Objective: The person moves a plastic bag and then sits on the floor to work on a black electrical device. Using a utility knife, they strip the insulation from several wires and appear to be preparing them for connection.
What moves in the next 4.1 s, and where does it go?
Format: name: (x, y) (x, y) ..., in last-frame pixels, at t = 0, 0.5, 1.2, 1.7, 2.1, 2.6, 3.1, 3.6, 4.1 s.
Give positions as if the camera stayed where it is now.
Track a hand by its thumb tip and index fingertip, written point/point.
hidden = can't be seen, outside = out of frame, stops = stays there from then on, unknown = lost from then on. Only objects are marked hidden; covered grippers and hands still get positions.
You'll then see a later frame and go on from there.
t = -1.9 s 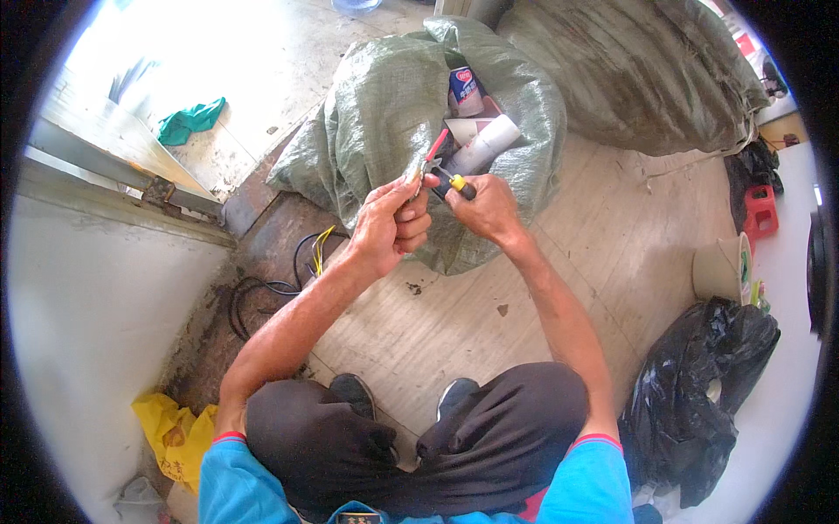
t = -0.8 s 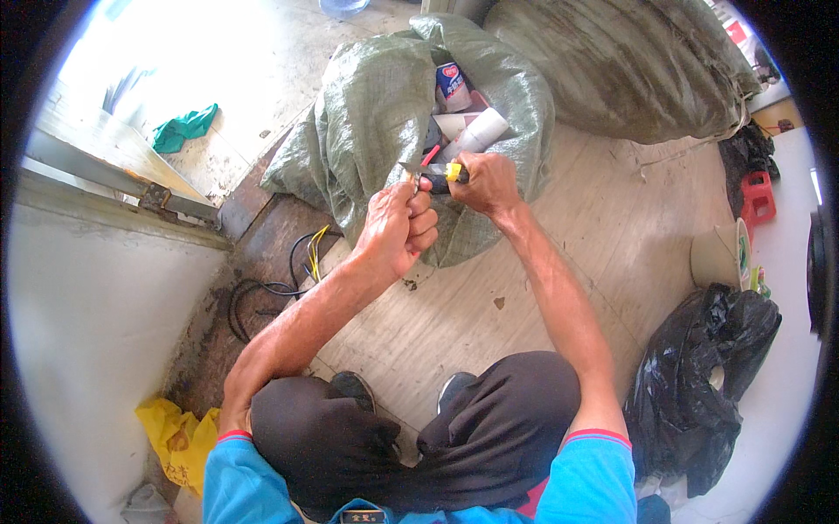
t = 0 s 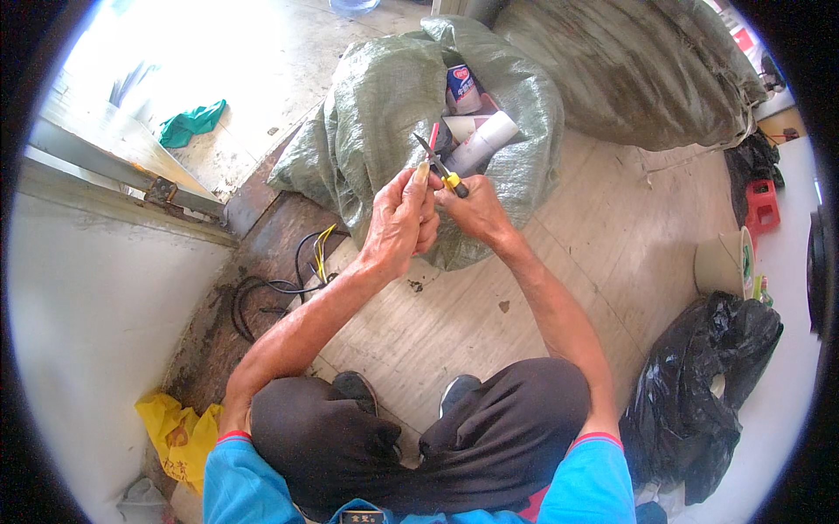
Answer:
yellow and black utility knife: (452, 181) (461, 180) (547, 155) (483, 182) (455, 201) (459, 202) (462, 204) (459, 205) (466, 198)
red-insulated wire with silver core: (430, 157) (432, 170) (383, 157) (416, 197) (418, 206) (421, 214) stops
left hand: (422, 169)/(440, 185) (420, 173)/(442, 192) (366, 165)/(392, 183) (406, 192)/(426, 201) (410, 192)/(427, 208) (412, 193)/(438, 208) (409, 191)/(438, 213) (412, 194)/(439, 215) (414, 191)/(438, 207)
right hand: (437, 194)/(446, 205) (458, 185)/(471, 182) (508, 163)/(515, 171) (472, 187)/(485, 188) (448, 208)/(465, 201) (451, 207)/(465, 198) (452, 210)/(468, 203) (453, 206)/(466, 203) (464, 200)/(475, 195)

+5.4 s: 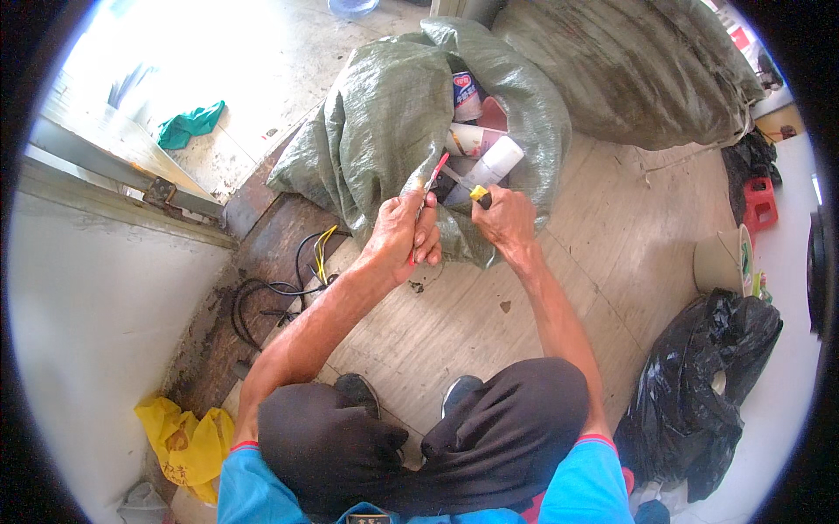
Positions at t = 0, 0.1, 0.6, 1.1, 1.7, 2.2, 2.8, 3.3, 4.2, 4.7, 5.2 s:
yellow and black utility knife: (478, 195) (477, 193) (469, 194) (482, 185) (502, 177) (478, 194) (475, 195) (485, 193) (488, 201) (504, 196) (495, 195)
red-insulated wire with silver core: (426, 195) (424, 195) (435, 198) (431, 197) (410, 208) (425, 196) (435, 148) (428, 149) (414, 175) (424, 178) (434, 207)
left hand: (417, 179)/(433, 203) (417, 178)/(433, 203) (428, 181)/(443, 207) (423, 183)/(442, 204) (405, 176)/(426, 201) (422, 181)/(441, 206) (452, 158)/(435, 158) (441, 154)/(442, 168) (420, 166)/(438, 179) (390, 192)/(409, 165) (429, 215)/(436, 206)
right hand: (477, 201)/(487, 202) (475, 201)/(486, 203) (466, 202)/(480, 200) (476, 189)/(485, 187) (493, 182)/(502, 186) (461, 199)/(473, 216) (461, 205)/(469, 212) (462, 197)/(470, 215) (467, 191)/(463, 211) (474, 190)/(468, 200) (458, 207)/(461, 214)

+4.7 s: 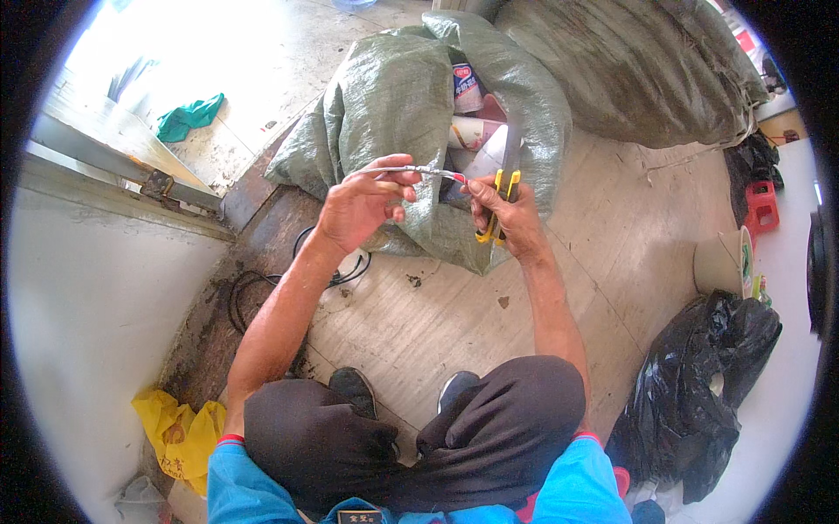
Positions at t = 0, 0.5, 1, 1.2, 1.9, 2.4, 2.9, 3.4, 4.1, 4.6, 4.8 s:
yellow and black utility knife: (503, 190) (494, 189) (486, 192) (489, 196) (481, 214) (521, 207) (508, 211) (476, 215) (456, 225) stops
red-insulated wire with silver core: (422, 170) (432, 200) (437, 202) (444, 205) (450, 210) (442, 203) (449, 210) (436, 194) (398, 193) (392, 197) (388, 195)
left hand: (387, 185)/(407, 158) (426, 208)/(434, 199) (435, 220)/(439, 193) (439, 228)/(440, 205) (450, 232)/(446, 219) (434, 213)/(443, 209) (438, 218)/(453, 219) (423, 202)/(430, 199) (413, 196)/(415, 197) (411, 197)/(422, 209) (400, 185)/(409, 195)
right hand: (473, 183)/(467, 193) (457, 201)/(459, 208) (451, 195)/(453, 198) (459, 202)/(460, 200) (463, 208)/(455, 206) (501, 183)/(487, 171) (482, 193)/(468, 185) (461, 199)/(450, 197) (431, 217)/(422, 215) (420, 220)/(413, 220) (420, 218)/(414, 220)

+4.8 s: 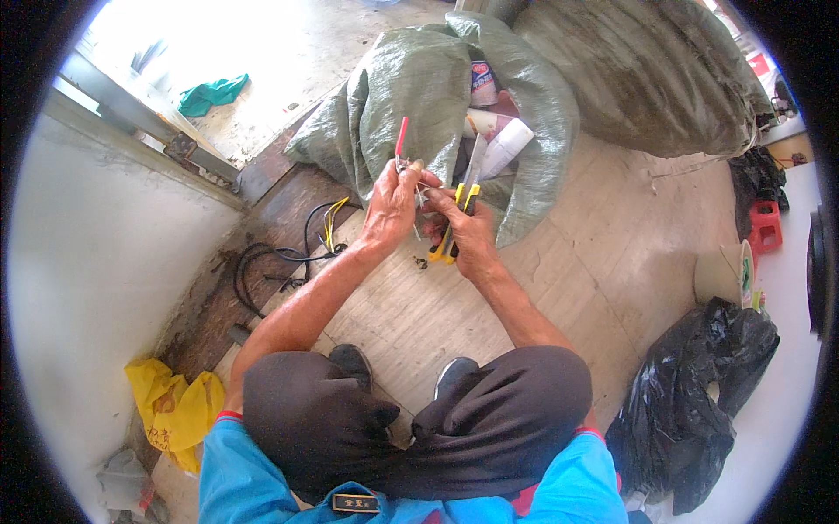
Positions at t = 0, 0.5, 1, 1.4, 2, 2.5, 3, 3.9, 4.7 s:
yellow and black utility knife: (461, 204) (453, 209) (470, 200) (483, 183) (472, 188) (473, 189) (480, 181) (488, 184) (480, 183)
red-insulated wire with silver core: (405, 170) (402, 162) (418, 163) (442, 163) (443, 169) (445, 169) (446, 168) (451, 160) (446, 166)
left hand: (417, 161)/(424, 173) (417, 161)/(414, 179) (419, 158)/(435, 174) (443, 177)/(448, 197) (441, 180)/(440, 193) (445, 179)/(432, 201) (442, 178)/(439, 182) stops
right hand: (434, 194)/(428, 196) (418, 206)/(418, 209) (439, 197)/(437, 201) (476, 189)/(486, 185) (469, 199)/(482, 192) (470, 200)/(483, 193) (479, 187)/(487, 181) stops

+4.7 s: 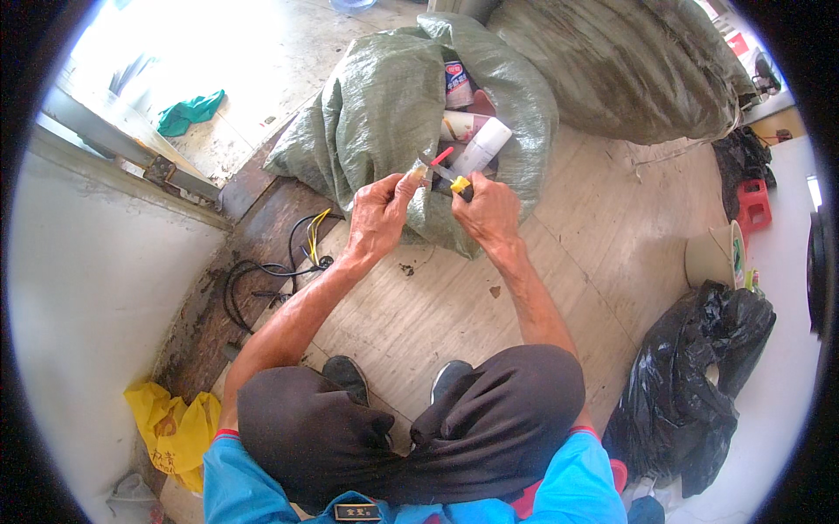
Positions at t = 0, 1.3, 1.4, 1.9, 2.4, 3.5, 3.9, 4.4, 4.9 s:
yellow and black utility knife: (460, 186) (507, 186) (501, 186) (461, 197) (456, 199) (455, 200) (461, 196) (502, 178) (462, 195)
red-insulated wire with silver core: (423, 172) (421, 177) (434, 182) (432, 182) (431, 188) (431, 194) (434, 193) stops
left hand: (420, 180)/(419, 187) (418, 183)/(416, 186) (426, 187)/(423, 187) (424, 191)/(425, 197) (431, 194)/(435, 201) (436, 199)/(436, 202) (435, 193)/(441, 201) (444, 194)/(446, 197) (435, 198)/(440, 194)
right hand: (460, 193)/(469, 187) (504, 188)/(509, 189) (489, 191)/(496, 192) (456, 199)/(467, 194) (449, 204)/(461, 196) (452, 205)/(461, 198) (456, 203)/(463, 192) (489, 177)/(494, 184) (459, 201)/(468, 194)

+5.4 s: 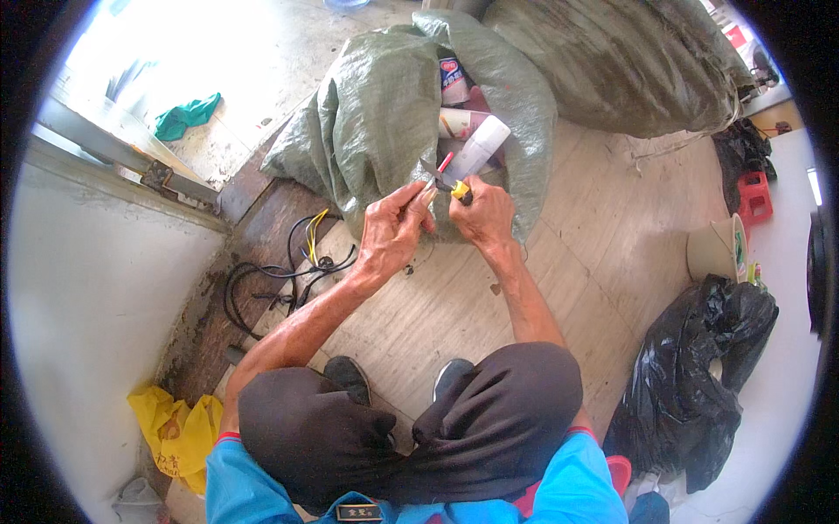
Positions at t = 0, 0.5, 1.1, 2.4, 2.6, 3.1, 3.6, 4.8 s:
yellow and black utility knife: (460, 191) (487, 188) (484, 202) (521, 287) (502, 302) (475, 298) (456, 286) (442, 240)
red-insulated wire with silver core: (430, 186) (433, 183) (424, 209) (434, 313) (434, 313) (434, 313) (434, 313) hidden
yellow wire: (313, 229) (313, 229) (313, 229) (313, 229) (314, 223) (314, 226) (327, 230) (408, 232)
left hand: (427, 196)/(432, 190) (432, 199)/(434, 194) (416, 199)/(439, 213) (320, 243)/(311, 242) (321, 241)/(316, 241) (317, 243)/(315, 243) (316, 238)/(318, 231) (408, 255)/(405, 255)
right hand: (458, 198)/(466, 191) (478, 186)/(484, 194) (455, 184)/(447, 183) (505, 290)/(505, 289) (490, 304)/(489, 303) (460, 302)/(459, 299) (441, 290)/(440, 288) (413, 236)/(416, 243)

